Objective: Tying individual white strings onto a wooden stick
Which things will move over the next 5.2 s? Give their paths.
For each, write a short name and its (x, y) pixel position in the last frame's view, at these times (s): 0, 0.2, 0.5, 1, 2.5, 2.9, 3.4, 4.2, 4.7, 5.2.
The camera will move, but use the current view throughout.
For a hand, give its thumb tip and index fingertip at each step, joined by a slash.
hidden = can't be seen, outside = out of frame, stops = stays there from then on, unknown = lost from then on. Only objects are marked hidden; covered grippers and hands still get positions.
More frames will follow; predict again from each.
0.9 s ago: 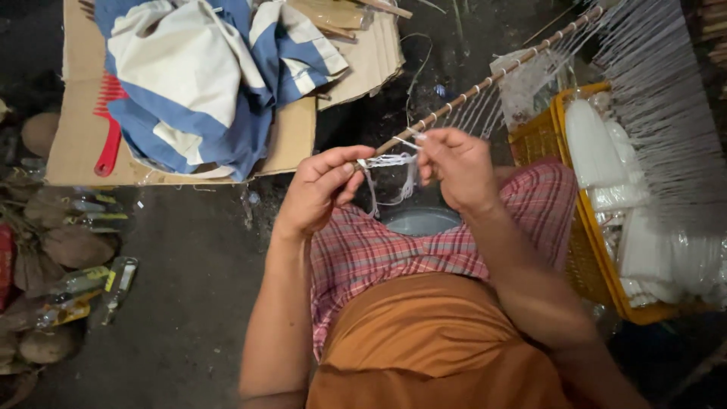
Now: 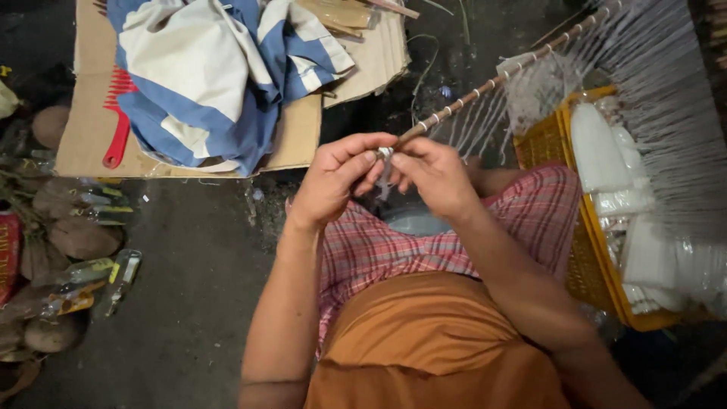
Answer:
wooden stick with tied white strings: (500, 80) (496, 82) (498, 82) (496, 80) (507, 63) (512, 59) (495, 55) (535, 66) outside outside
small bundle of white strings: (384, 168) (390, 165) (391, 168) (391, 167) (389, 159) (390, 160) (386, 167) (441, 174) (400, 197) (379, 203)
left hand: (372, 157)/(392, 139) (372, 159)/(390, 140) (373, 157)/(389, 142) (373, 157)/(385, 143) (376, 143)/(388, 131) (376, 142)/(391, 128) (388, 137)/(393, 128) (447, 155)/(446, 153) (378, 190)/(379, 191) (375, 192)/(376, 195)
right hand: (397, 156)/(392, 147) (407, 154)/(403, 150) (423, 140)/(417, 143) (418, 146)/(414, 143) (405, 161)/(400, 129) (431, 157)/(425, 150) (418, 149)/(415, 147) (469, 127)/(464, 132) outside outside

